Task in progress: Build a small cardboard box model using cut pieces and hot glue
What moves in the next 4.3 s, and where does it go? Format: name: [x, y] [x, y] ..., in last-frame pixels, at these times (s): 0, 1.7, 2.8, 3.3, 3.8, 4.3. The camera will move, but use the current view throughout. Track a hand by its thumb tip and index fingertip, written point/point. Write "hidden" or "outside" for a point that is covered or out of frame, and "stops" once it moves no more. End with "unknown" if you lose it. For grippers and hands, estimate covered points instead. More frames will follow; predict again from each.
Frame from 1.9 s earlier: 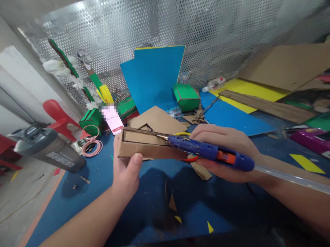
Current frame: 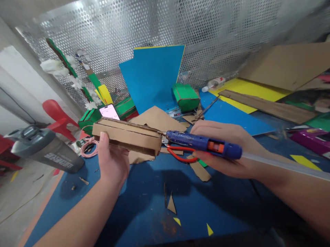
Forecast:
small brown cardboard box: [127, 137] [139, 138] [152, 137] [161, 137] [160, 137] [163, 131]
blue hot glue gun: [201, 143] [214, 122] [199, 120] [199, 122] hidden hidden
left hand: [103, 128]/[113, 120] [117, 128]/[128, 124] [138, 151]/[127, 128] [149, 156]/[137, 128] [152, 152]/[137, 119] [150, 145]/[141, 124]
right hand: [190, 152]/[195, 153] [199, 130]/[203, 136] [185, 115]/[188, 127] [185, 121]/[191, 130] unknown

